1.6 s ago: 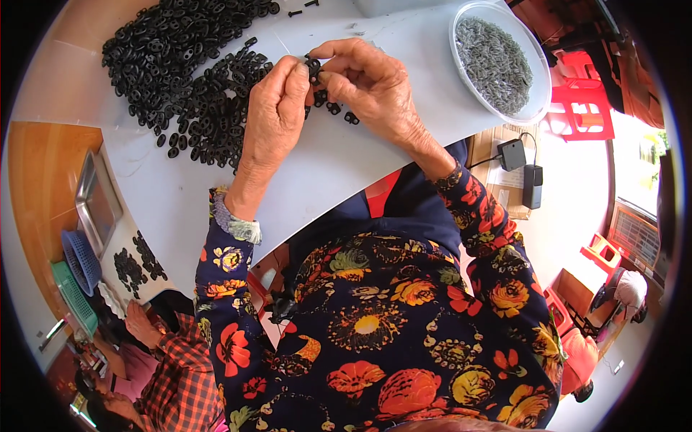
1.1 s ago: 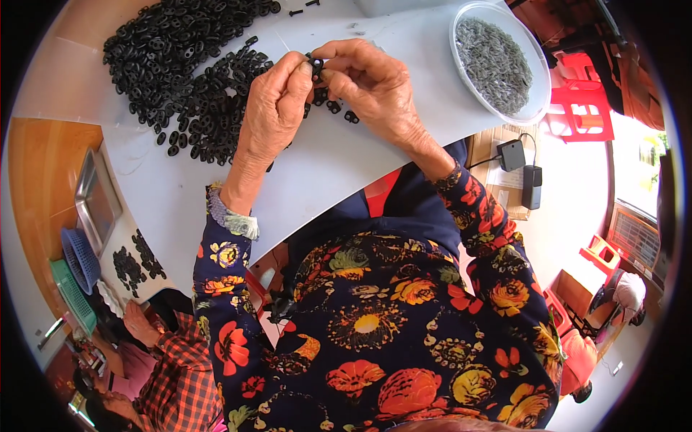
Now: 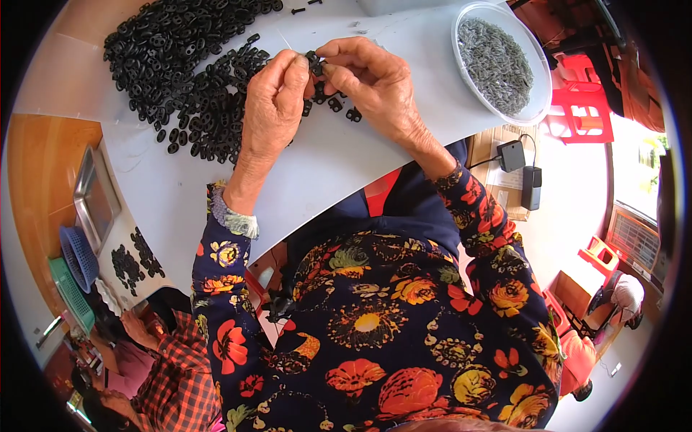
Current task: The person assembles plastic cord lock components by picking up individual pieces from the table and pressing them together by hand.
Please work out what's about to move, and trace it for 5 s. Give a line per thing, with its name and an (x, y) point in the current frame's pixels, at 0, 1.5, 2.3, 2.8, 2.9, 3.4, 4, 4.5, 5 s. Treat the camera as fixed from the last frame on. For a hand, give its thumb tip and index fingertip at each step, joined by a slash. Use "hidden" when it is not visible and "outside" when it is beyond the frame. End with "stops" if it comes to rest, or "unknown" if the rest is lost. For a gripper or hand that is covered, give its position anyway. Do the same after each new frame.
black plastic cord lock: (315, 65) (314, 63) (315, 65) (320, 73) (320, 73) (320, 74) (321, 73) (325, 71) (328, 69)
right hand: (334, 70)/(324, 56) (334, 71)/(323, 53) (331, 74)/(321, 55) (321, 90)/(318, 57) (319, 90)/(317, 60) (315, 94)/(317, 65) (315, 88)/(322, 68) (319, 85)/(326, 68) (327, 76)/(332, 58)

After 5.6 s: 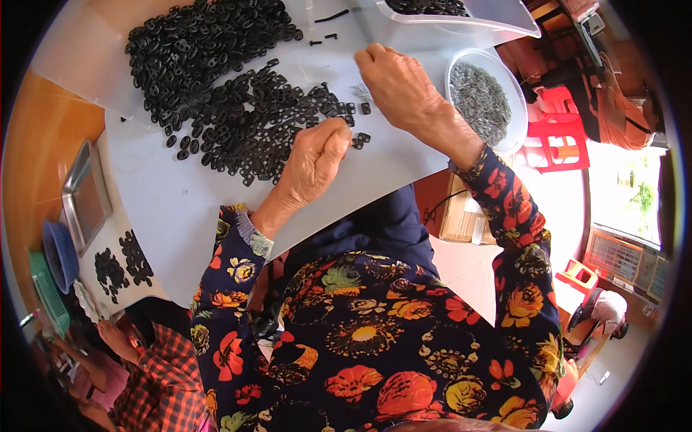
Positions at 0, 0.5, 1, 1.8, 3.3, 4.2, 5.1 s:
left hand: (348, 127)/(338, 145) (354, 132)/(344, 146) (356, 131)/(345, 145) (356, 126)/(347, 148) (359, 127)/(349, 142) (332, 102)/(332, 95) (332, 117)/(340, 116)
right hand: (369, 74)/(364, 62) (369, 70)/(361, 63) (346, 82)/(343, 79) (339, 84)/(335, 79) (341, 84)/(342, 80) (372, 123)/(368, 114) (355, 113)/(351, 105)

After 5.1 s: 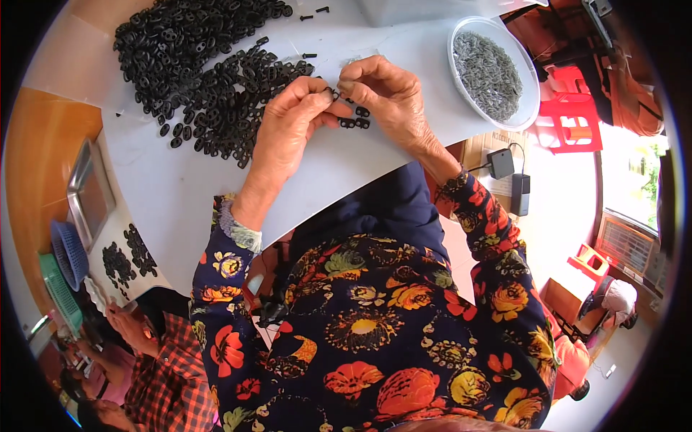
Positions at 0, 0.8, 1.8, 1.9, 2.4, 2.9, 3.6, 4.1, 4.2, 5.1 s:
left hand: (324, 93)/(333, 91) (332, 99)/(342, 94) (333, 101)/(338, 97) (331, 99)/(337, 95) (332, 100)/(334, 96) (334, 100)/(338, 95) (322, 94)/(345, 102) (264, 72)/(271, 57) (263, 76)/(270, 63) (318, 86)/(317, 80)
right hand: (349, 87)/(344, 79) (349, 85)/(344, 77) (344, 88)/(339, 80) (343, 86)/(338, 80) (340, 85)/(338, 87) (338, 86)/(339, 86) (337, 104)/(332, 99) (339, 95)/(337, 90) (337, 95)/(335, 90) (341, 92)/(332, 86)

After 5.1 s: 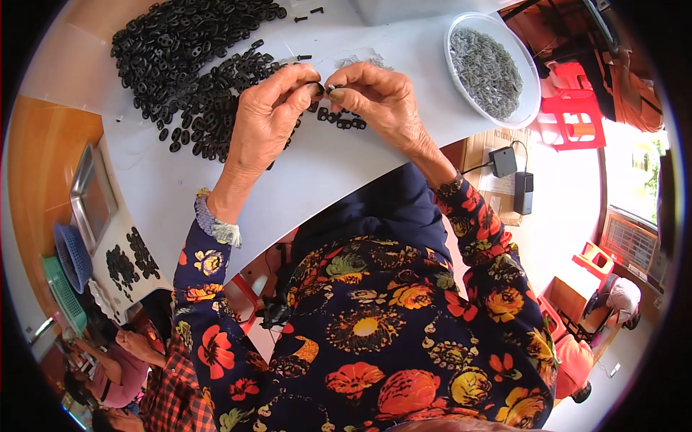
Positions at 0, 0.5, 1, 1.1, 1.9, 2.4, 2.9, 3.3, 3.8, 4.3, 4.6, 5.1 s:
black cord lock plunger: (330, 91) (332, 88) (334, 79) (338, 76) (330, 80) hidden hidden hidden hidden hidden hidden hidden
black oval cord lock housing: (318, 89) (318, 82) (328, 76) (329, 74) (326, 77) (326, 75) (324, 79) (324, 78) (325, 79) (325, 83) (323, 86) (325, 93)
left hand: (315, 87)/(314, 80) (309, 75)/(314, 71) (328, 61)/(325, 60) (319, 53)/(321, 59) (321, 67)/(319, 84) (318, 76)/(318, 83) (316, 76)/(311, 87) (315, 76)/(307, 90) (317, 79)/(308, 92) (315, 77)/(309, 90) (313, 80)/(305, 92) (313, 85)/(305, 99)
right hand: (338, 92)/(329, 86) (339, 88)/(327, 73) (342, 83)/(334, 66) (344, 80)/(338, 63) (340, 86)/(331, 66) (342, 85)/(331, 64) (339, 89)/(328, 67) (339, 86)/(329, 68) (338, 87)/(330, 69) (327, 96)/(325, 68) (322, 106)/(319, 76) (318, 110)/(324, 85)

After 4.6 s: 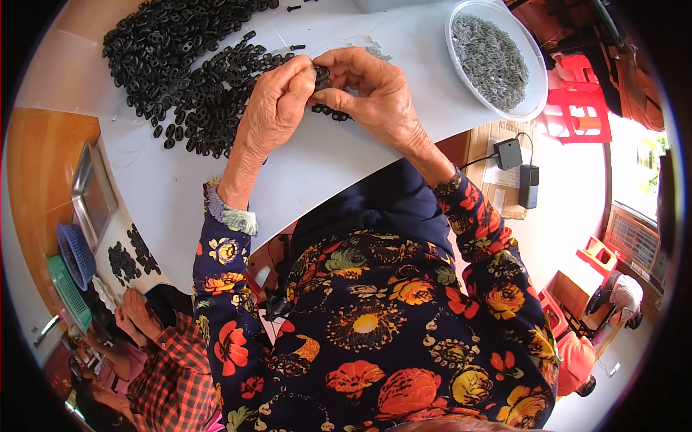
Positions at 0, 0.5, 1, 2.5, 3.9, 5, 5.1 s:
black cord lock plunger: hidden hidden hidden hidden hidden (304, 83) (321, 89)
left hand: (310, 70)/(303, 83) (311, 75)/(303, 89) (314, 76)/(307, 90) (314, 71)/(307, 84) (337, 107)/(325, 119) (309, 87)/(316, 84) (318, 92)/(325, 88)
right hand: (321, 97)/(318, 66) (317, 101)/(322, 75) (317, 105)/(327, 81) (321, 97)/(323, 76) (315, 57)/(310, 51) (301, 43)/(300, 40) (291, 34)/(287, 32)

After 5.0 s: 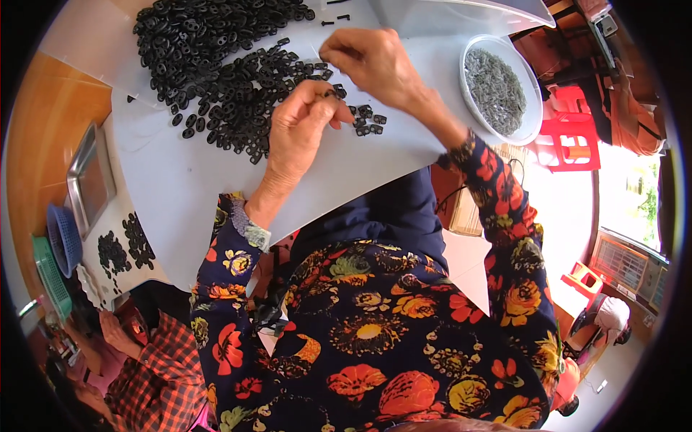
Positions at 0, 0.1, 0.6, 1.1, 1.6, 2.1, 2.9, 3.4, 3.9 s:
black cord lock plunger: (330, 95) (345, 102) (356, 110) (351, 109) (353, 109) (351, 108) (346, 104) stops
small metal spring: hidden hidden hidden hidden hidden hidden (360, 71) (350, 89) (348, 92)
left hand: (335, 99)/(341, 97) (342, 105)/(347, 102) (355, 117)/(358, 112) (352, 118)/(353, 115) (354, 117)/(357, 114) (351, 114)/(353, 113) (349, 108)/(352, 109) stops
right hand: (331, 57)/(329, 54) (321, 47)/(317, 44) (319, 55)/(323, 50) (317, 47)/(313, 42) (340, 39)/(334, 36) (367, 50)/(364, 51) (371, 72)/(361, 63) (358, 91)/(350, 81) (358, 95)/(349, 78)

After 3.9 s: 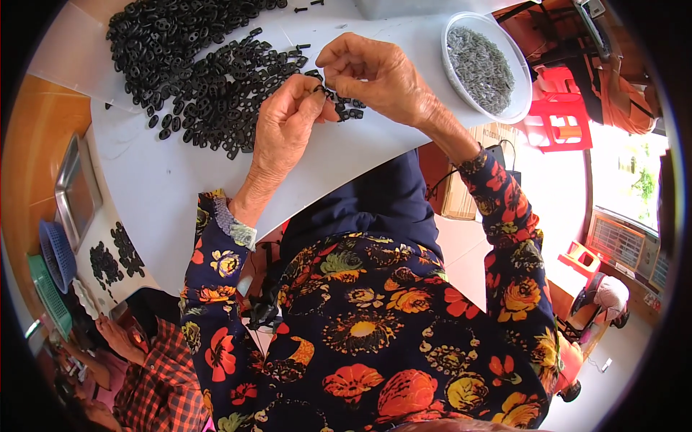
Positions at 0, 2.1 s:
left hand: (323, 90)/(327, 96) (276, 67)/(283, 69)
right hand: (335, 81)/(324, 64) (334, 83)/(328, 80)

